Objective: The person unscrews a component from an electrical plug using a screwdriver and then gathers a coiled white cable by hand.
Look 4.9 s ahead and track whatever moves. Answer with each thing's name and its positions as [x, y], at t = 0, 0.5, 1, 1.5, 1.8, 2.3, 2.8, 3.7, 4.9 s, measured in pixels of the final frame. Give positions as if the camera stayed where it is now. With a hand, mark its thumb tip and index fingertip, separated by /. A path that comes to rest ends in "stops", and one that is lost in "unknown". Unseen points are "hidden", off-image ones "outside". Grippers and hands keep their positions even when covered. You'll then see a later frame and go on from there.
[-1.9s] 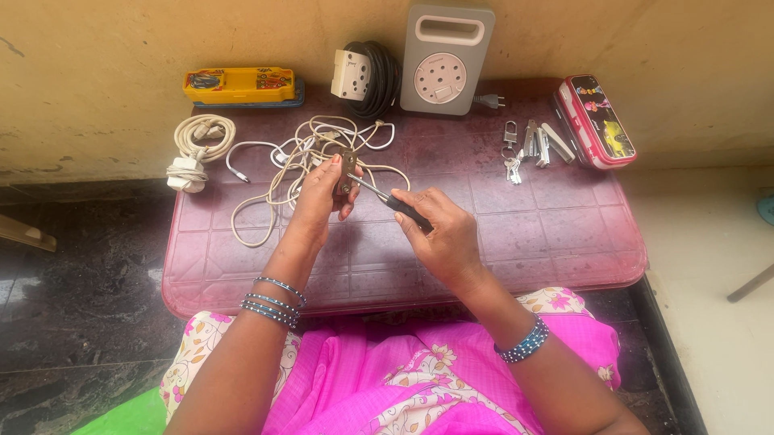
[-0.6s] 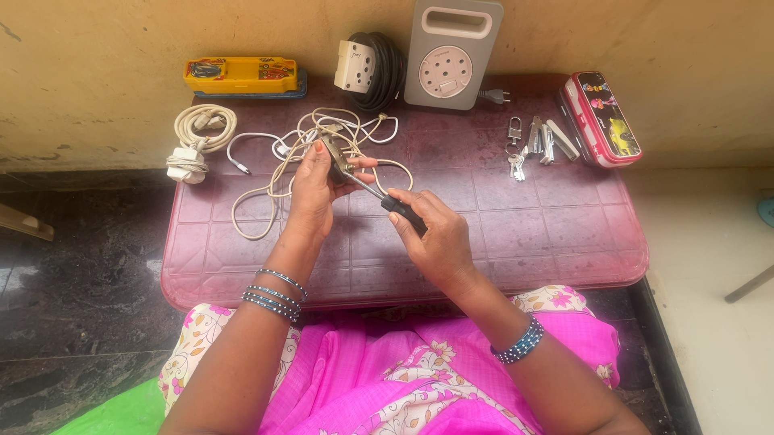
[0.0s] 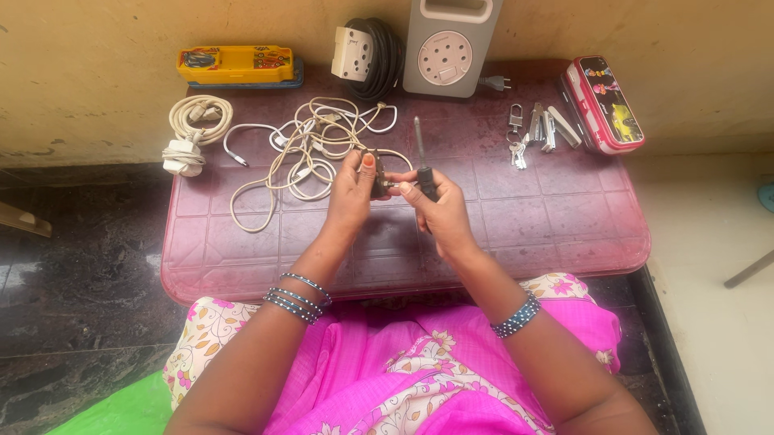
black-handled screwdriver: [424, 173] [408, 189] [407, 191] [431, 177] [432, 179] [445, 178] [436, 182] [403, 186] [397, 206]
dark electrical plug: [377, 176] [384, 185] [386, 186] [398, 190] [396, 192] [411, 182] [393, 177] [360, 167] [362, 166]
left hand: [366, 155]/[377, 166] [381, 165]/[386, 175] [381, 166]/[389, 180] [396, 183]/[396, 176] [393, 178]/[398, 186] [407, 194]/[413, 162] [400, 185]/[403, 171] [374, 173]/[371, 150] [355, 153]/[369, 158]
right hand: [404, 186]/[404, 183] [388, 197]/[391, 194] [389, 197]/[399, 200] [409, 181]/[416, 191] [410, 183]/[416, 195] [431, 173]/[426, 182] [424, 177]/[416, 181] [408, 208]/[397, 169] [398, 221]/[389, 185]

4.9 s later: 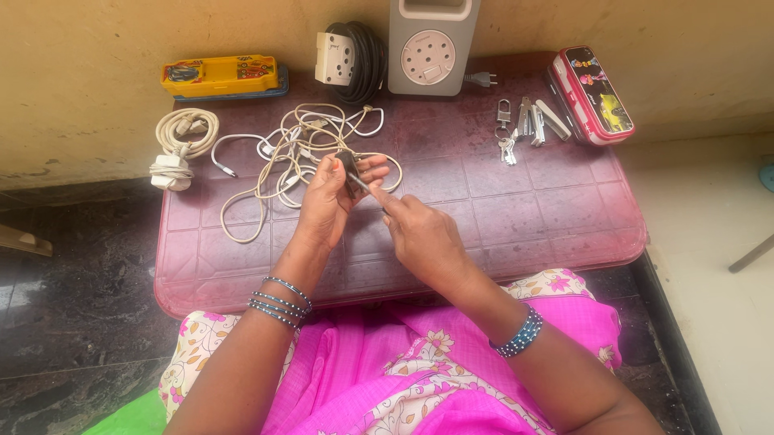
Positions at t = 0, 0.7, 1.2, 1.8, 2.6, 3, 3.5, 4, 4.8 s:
black-handled screwdriver: [385, 208] [400, 190] [395, 203] [461, 144] [524, 112] [478, 154] [447, 172] [446, 164] [444, 162]
dark electrical plug: [347, 169] [330, 165] [378, 184] [443, 137] [481, 116] stops
left hand: [340, 156]/[355, 160] [311, 153]/[336, 145] [356, 172]/[375, 168] [371, 177]/[376, 162] [297, 146]/[289, 125] [164, 116]/[162, 105] [199, 130]/[199, 125] [279, 158]/[272, 146] [298, 134]/[297, 131]
right hand: [386, 222]/[375, 186] [395, 198]/[397, 173] [377, 208]/[389, 180] [435, 154]/[450, 146] [508, 118]/[520, 110] [480, 172]/[477, 141] [456, 184]/[443, 159] [456, 181]/[446, 156] [456, 172]/[444, 153]

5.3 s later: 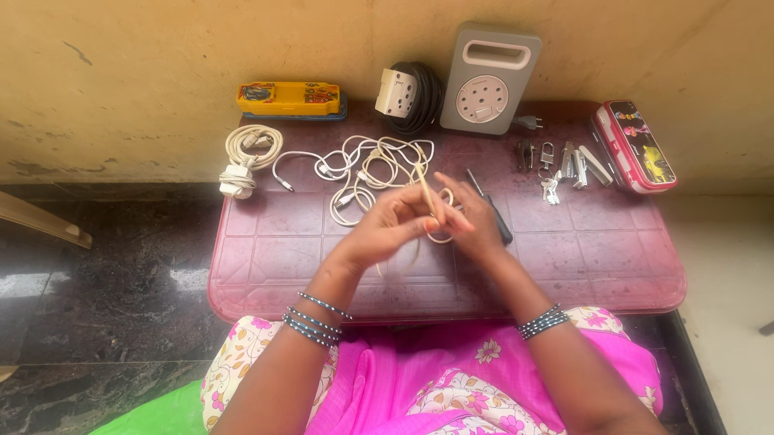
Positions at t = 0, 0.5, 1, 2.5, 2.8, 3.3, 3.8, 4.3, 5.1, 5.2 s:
cream USB cable: [417, 199] [439, 193] [454, 189] [470, 172] [476, 182] [456, 187] [426, 190] [436, 193] [428, 196] [429, 198]
left hand: [436, 225]/[438, 222] [390, 174]/[399, 184] [374, 166]/[378, 162] [435, 210]/[426, 163] [434, 216]/[427, 164] [382, 193]/[400, 147] [324, 175]/[314, 150] [425, 205]/[441, 185] [417, 192]/[413, 195] [402, 175]/[402, 180]
right hand: [435, 214]/[439, 177] [478, 177]/[476, 158] [512, 174]/[505, 169] [456, 212]/[458, 202] [449, 213]/[452, 211] [465, 197]/[463, 194] [465, 193]/[465, 191] [451, 204]/[449, 197] [456, 200]/[456, 194] [457, 199]/[458, 193]

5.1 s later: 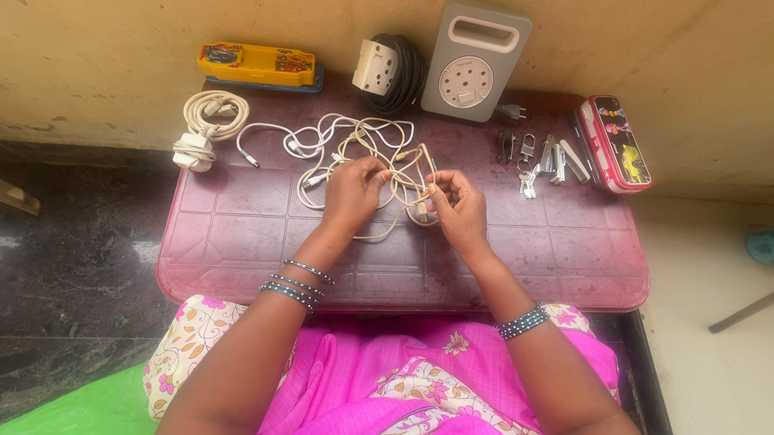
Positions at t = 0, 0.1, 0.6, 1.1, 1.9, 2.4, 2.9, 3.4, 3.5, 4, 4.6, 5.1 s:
cream USB cable: [394, 179] [394, 181] [381, 180] [397, 175] [385, 176] [395, 172] [395, 172] [396, 188] [399, 190] [394, 172] [390, 185] [393, 196]
left hand: [390, 175]/[385, 178] [374, 156]/[375, 161] [309, 132]/[283, 112] [393, 165]/[399, 159] [347, 136]/[366, 128] [359, 145]/[374, 135] [385, 174]/[384, 168] [389, 169]/[390, 174] [397, 177]/[397, 181] [347, 141]/[348, 146] [360, 144]/[362, 144] [424, 206]/[426, 204]
right hand: [429, 186]/[429, 180] [430, 185]/[431, 179] [443, 178]/[442, 170] [419, 197]/[416, 190] [439, 179]/[438, 163] [425, 189]/[419, 183] [444, 178]/[437, 172] [425, 185]/[436, 165] [413, 198]/[416, 185] [455, 169]/[454, 170] [435, 179]/[434, 163] [404, 199]/[403, 177]

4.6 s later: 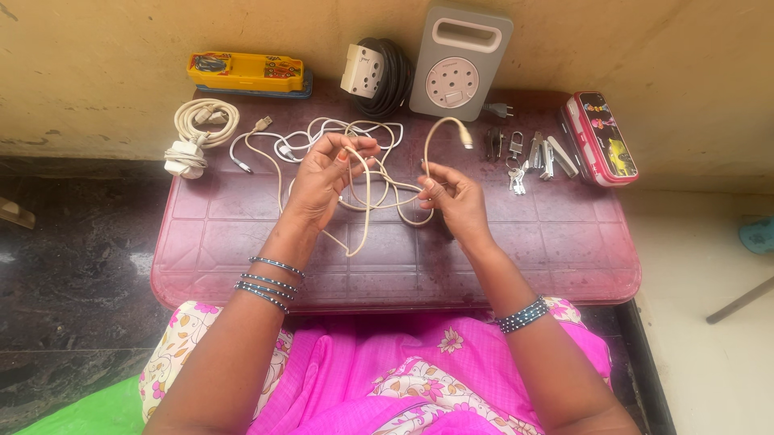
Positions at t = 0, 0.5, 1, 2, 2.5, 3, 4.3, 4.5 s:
cream USB cable: [381, 187] [384, 198] [406, 191] [390, 173] [395, 178] [393, 174] [402, 180] [399, 183]
left hand: [350, 147]/[351, 148] [415, 207]/[416, 205] [421, 224]/[427, 196] [350, 162]/[349, 165] [386, 185]/[381, 182] [349, 155]/[356, 170] [373, 167]/[392, 156] [385, 185]/[397, 182]
right hand: [426, 180]/[425, 164] [395, 201]/[394, 179] [483, 151]/[475, 147] [480, 150]/[479, 137] [416, 182]/[414, 172] [466, 159]/[466, 153] [382, 216]/[378, 198] [386, 212]/[388, 202]

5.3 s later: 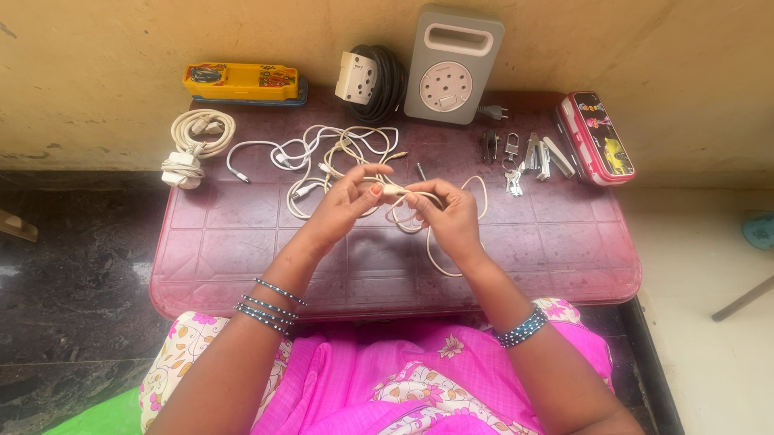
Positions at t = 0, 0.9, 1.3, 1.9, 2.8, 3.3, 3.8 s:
left hand: [381, 190]/[393, 185] [380, 188]/[383, 197] [387, 201]/[387, 192] [392, 199]/[388, 194] [385, 196]/[392, 203] [388, 201]/[401, 208] [398, 213]/[407, 212]
right hand: [408, 197]/[405, 189] [398, 202]/[405, 199] [402, 201]/[407, 187] [406, 197]/[409, 191] [413, 194]/[409, 183] [416, 190]/[408, 184] [433, 178]/[432, 178]

